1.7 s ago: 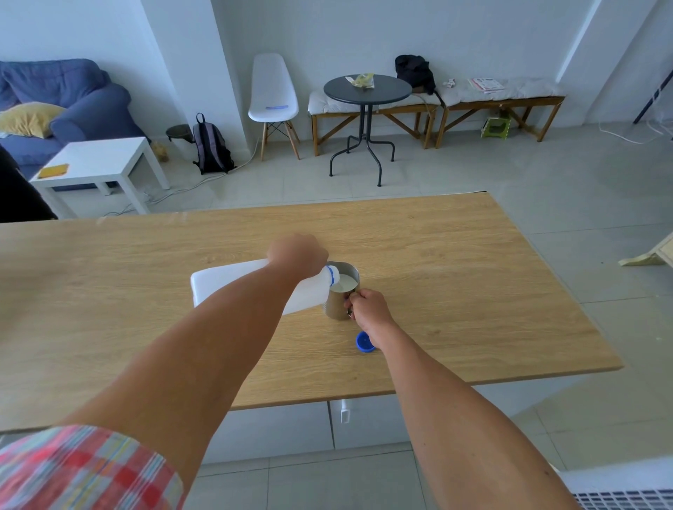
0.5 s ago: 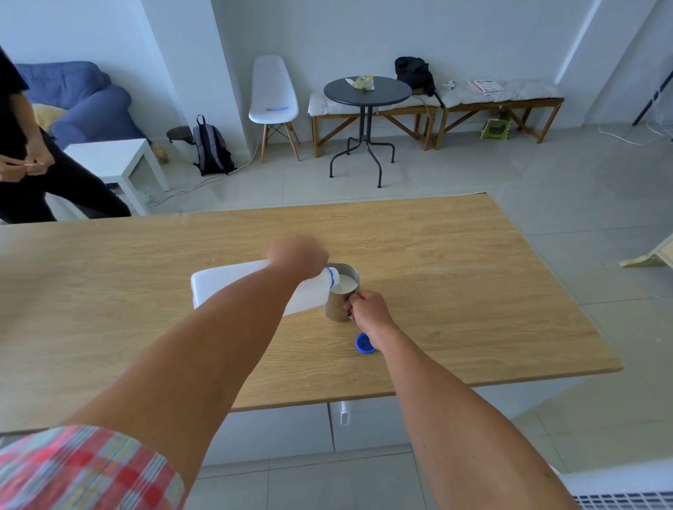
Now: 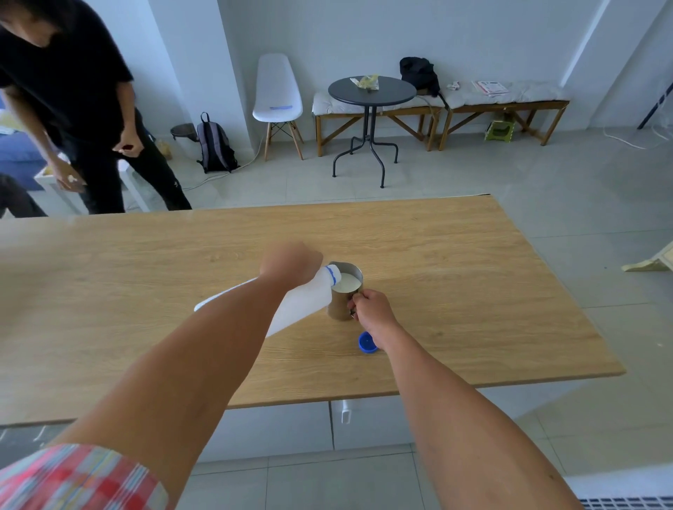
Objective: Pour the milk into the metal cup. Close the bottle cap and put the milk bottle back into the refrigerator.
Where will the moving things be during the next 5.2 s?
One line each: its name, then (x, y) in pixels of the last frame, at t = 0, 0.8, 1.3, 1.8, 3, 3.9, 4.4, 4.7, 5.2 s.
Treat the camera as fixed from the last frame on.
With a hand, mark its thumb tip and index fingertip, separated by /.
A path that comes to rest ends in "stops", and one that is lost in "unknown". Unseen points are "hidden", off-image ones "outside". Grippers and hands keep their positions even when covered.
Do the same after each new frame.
blue bottle cap: (367, 342) (367, 342) (369, 340) (336, 233) (279, 252) (272, 250) (281, 252) (278, 252) (271, 246)
left hand: (307, 256)/(301, 271) (254, 260)/(262, 278) (256, 284)/(264, 303) (256, 286)/(261, 301) (254, 284)/(264, 301) (251, 284)/(266, 301) (255, 285)/(267, 302) (252, 285)/(254, 302) (242, 292)/(241, 307)
right hand: (360, 299)/(348, 306) (355, 304)/(368, 302) (362, 348)/(369, 335) (325, 236)/(339, 231) (285, 268)/(274, 256) (264, 254)/(288, 248) (284, 251)/(294, 246) (336, 307)/(327, 330) (305, 305)/(292, 311)

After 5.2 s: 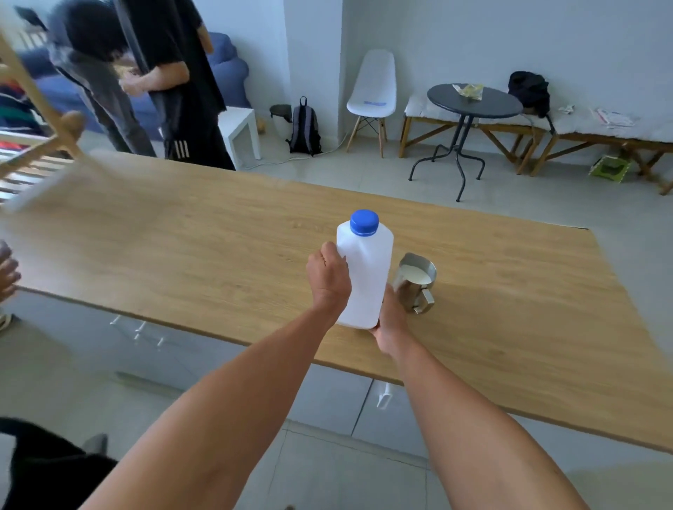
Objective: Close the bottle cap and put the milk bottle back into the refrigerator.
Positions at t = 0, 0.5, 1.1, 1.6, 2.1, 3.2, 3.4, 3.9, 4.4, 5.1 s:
white plastic milk bottle: (363, 274) (289, 295) outside hidden hidden hidden hidden hidden hidden hidden
blue bottle cap: (364, 221) (266, 240) outside hidden hidden hidden hidden hidden hidden hidden
left hand: (333, 253)/(331, 266) (249, 287)/(263, 301) outside unknown
right hand: (377, 285)/(362, 287) (304, 302)/(298, 315) (25, 495)/outside outside unknown

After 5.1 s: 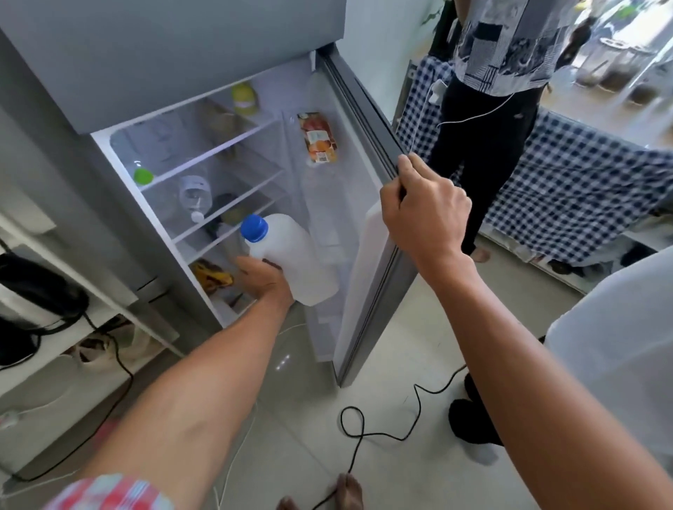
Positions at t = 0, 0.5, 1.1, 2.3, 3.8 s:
white plastic milk bottle: (293, 261) (317, 272) (336, 277) hidden hidden
blue bottle cap: (253, 227) (297, 238) (339, 235) hidden hidden
grey lower refrigerator door: (363, 226) (357, 214) (363, 218) (288, 230) (279, 215)
left hand: (241, 259)/(262, 251) (287, 260)/(302, 262) (311, 255)/(320, 262) (126, 178)/(156, 193) (191, 156)/(150, 132)
right hand: (404, 179)/(404, 173) (402, 175)/(399, 166) (401, 175)/(400, 163) (241, 171)/(237, 135) (217, 160)/(200, 106)

